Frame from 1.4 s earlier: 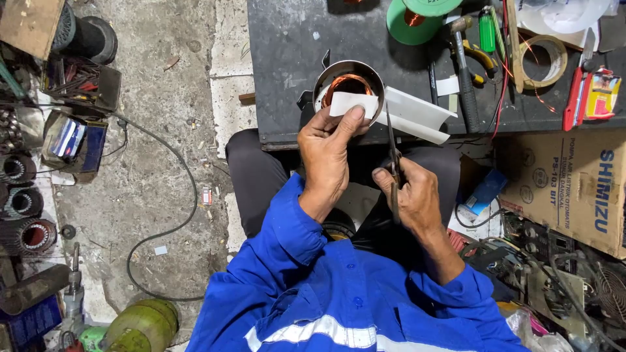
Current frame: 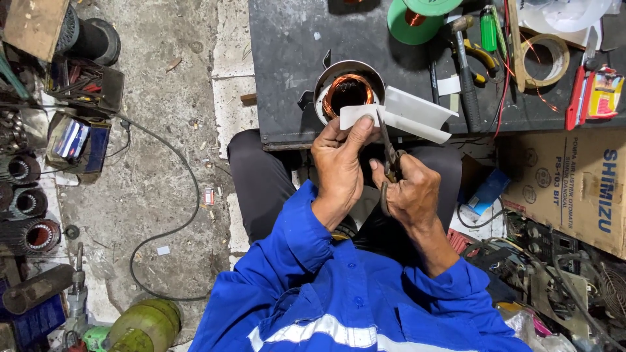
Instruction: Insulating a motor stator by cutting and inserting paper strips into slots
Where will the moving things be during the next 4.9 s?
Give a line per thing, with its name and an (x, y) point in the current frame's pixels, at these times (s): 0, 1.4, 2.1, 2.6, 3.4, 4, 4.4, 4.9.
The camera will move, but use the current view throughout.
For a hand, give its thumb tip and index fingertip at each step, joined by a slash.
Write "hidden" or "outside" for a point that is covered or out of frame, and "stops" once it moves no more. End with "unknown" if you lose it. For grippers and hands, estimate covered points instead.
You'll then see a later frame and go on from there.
small white insulation paper strip: (358, 115) (372, 124) (376, 125) (382, 132) (390, 144) (391, 147) (393, 148) (397, 146)
large metal scissors: (390, 156) (400, 161) (402, 165) (404, 166) (408, 168) (409, 168) (412, 166) (416, 160)
left hand: (370, 118)/(361, 114) (371, 122)/(370, 112) (367, 118)/(369, 111) (376, 126)/(379, 117) (391, 135)/(396, 134) (392, 134)/(396, 138) (397, 134)/(399, 138) (405, 132)/(409, 135)
right hand: (375, 158)/(395, 184) (385, 163)/(401, 184) (386, 167)/(407, 190) (391, 168)/(409, 192) (393, 170)/(412, 190) (395, 170)/(413, 190) (395, 165)/(415, 186) (398, 160)/(417, 181)

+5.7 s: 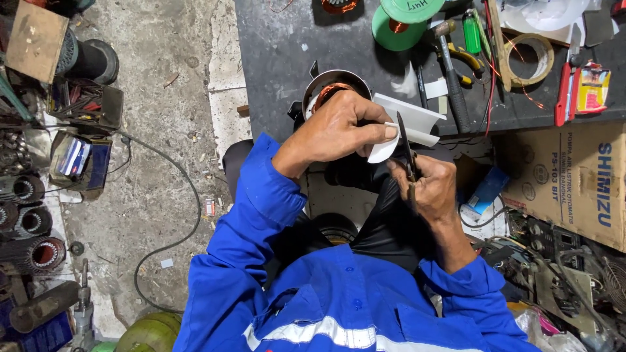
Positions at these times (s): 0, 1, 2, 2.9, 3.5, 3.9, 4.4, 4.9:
small white insulation paper strip: (384, 145) (391, 130) (375, 124) (362, 142) (360, 133) stops
large metal scissors: (409, 159) (446, 134) (445, 121) (412, 136) (417, 130) (423, 128) (419, 132) (416, 134)
left hand: (393, 133)/(397, 135) (391, 125)/(390, 115) (373, 122)/(371, 112) (364, 144)/(361, 135) (361, 135)/(357, 125) (363, 130)/(356, 116) (364, 129)/(355, 116) (351, 123)/(356, 121)
right hand: (393, 161)/(410, 184) (394, 148)/(400, 146) (403, 129)/(401, 129) (376, 148)/(379, 146) (377, 141)/(379, 140) (379, 139)/(380, 140) (377, 140)/(379, 141) (376, 144)/(376, 142)

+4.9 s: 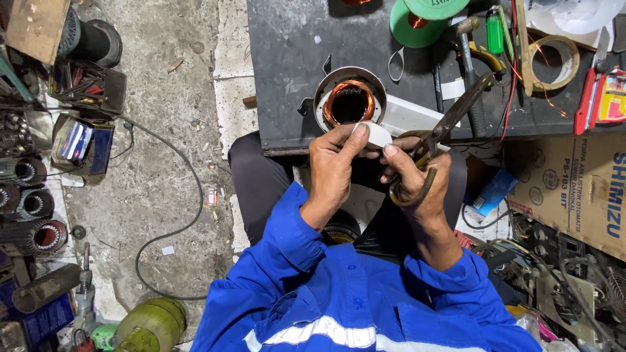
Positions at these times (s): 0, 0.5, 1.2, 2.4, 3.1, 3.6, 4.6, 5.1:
small white insulation paper strip: (377, 135) (379, 136) (376, 126) (360, 105) (361, 106) (363, 108) (376, 116) (381, 124)
large metal scissors: (432, 140) (436, 143) (437, 137) (395, 153) (396, 153) (397, 155) (403, 156) (407, 156)
left hand: (365, 126)/(369, 123) (369, 124)/(373, 123) (386, 134)/(380, 122) (376, 112)/(366, 103) (378, 113)/(369, 104) (377, 115)/(368, 106) (376, 115)/(377, 109) (381, 119)/(382, 112)
right hand: (389, 148)/(389, 145) (388, 152)/(391, 148) (388, 144)/(392, 144) (377, 161)/(401, 179) (376, 162)/(401, 180) (378, 162)/(404, 184) (385, 162)/(411, 184) (389, 163)/(414, 183)

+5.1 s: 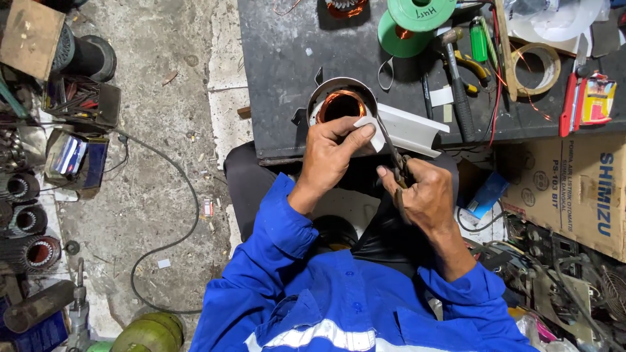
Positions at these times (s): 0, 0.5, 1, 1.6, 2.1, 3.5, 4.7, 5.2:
small white insulation paper strip: (373, 132) (374, 137) (378, 140) (380, 143) (378, 147) (360, 110) (386, 138) (358, 132)
large metal scissors: (399, 162) (401, 163) (404, 161) (407, 160) (406, 159) (434, 105) (408, 84) (408, 84)
left hand: (372, 127)/(373, 121) (377, 129)/(379, 128) (380, 133)/(382, 129) (386, 129)/(389, 125) (382, 132)/(387, 128) (359, 101)/(358, 91) (163, 178)/(159, 175) (142, 197)/(130, 188)
right hand: (382, 169)/(407, 189) (385, 169)/(409, 189) (391, 169)/(416, 185) (391, 167)/(418, 185) (392, 167)/(419, 184) (421, 125)/(449, 131) (391, 142)/(393, 135) (364, 137)/(360, 131)

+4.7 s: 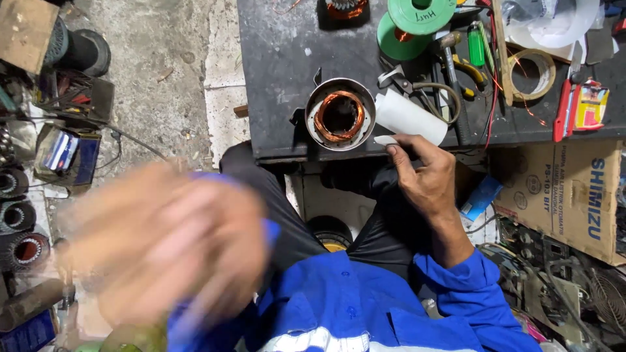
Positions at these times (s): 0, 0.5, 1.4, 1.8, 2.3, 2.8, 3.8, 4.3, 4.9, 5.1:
small white insulation paper strip: (385, 140) (358, 133) (352, 128) (351, 126) (351, 126) (354, 125) (358, 120) (348, 121) stops
left hand: (161, 178)/(158, 175) (139, 197)/(127, 188) (207, 164)/(198, 154) (217, 176)/(204, 165) (233, 184)/(221, 174) (195, 167)/(180, 156) (250, 118)/(230, 94) (339, 128)/(326, 104) (345, 126)/(343, 108) (345, 122)/(347, 105)
right hand: (391, 144)/(393, 137) (364, 139)/(360, 133) (358, 134)/(354, 127) (357, 132)/(353, 123) (357, 132)/(353, 124) (357, 131)/(356, 128) (360, 128)/(361, 122) (352, 127)/(352, 124) stops

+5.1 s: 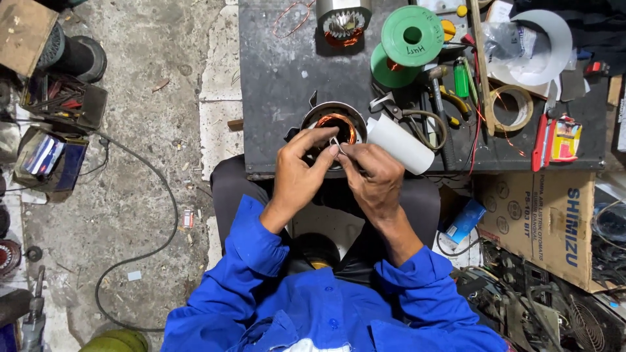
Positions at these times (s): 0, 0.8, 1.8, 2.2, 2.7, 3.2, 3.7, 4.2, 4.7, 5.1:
small white insulation paper strip: (335, 144) (358, 132) (350, 129) (345, 126) (360, 136) (356, 138) (352, 138) (341, 130) (335, 119) (327, 123)
left hand: (335, 145)/(338, 129) (345, 119)/(352, 121) (348, 145)/(348, 132) (348, 157)/(342, 149) (345, 157)/(341, 148) (343, 158)/(343, 148) (342, 159)/(341, 150) (345, 148)/(334, 141) (330, 123)/(322, 125) (324, 138)/(314, 126)
right hand: (339, 151)/(340, 148) (362, 136)/(361, 132) (359, 138)/(360, 140) (364, 137)/(362, 138) (374, 133)/(372, 130) (369, 137)/(367, 134) (362, 141)/(362, 138) (359, 140)/(356, 137) (351, 124)/(351, 117) (347, 120)/(347, 120)

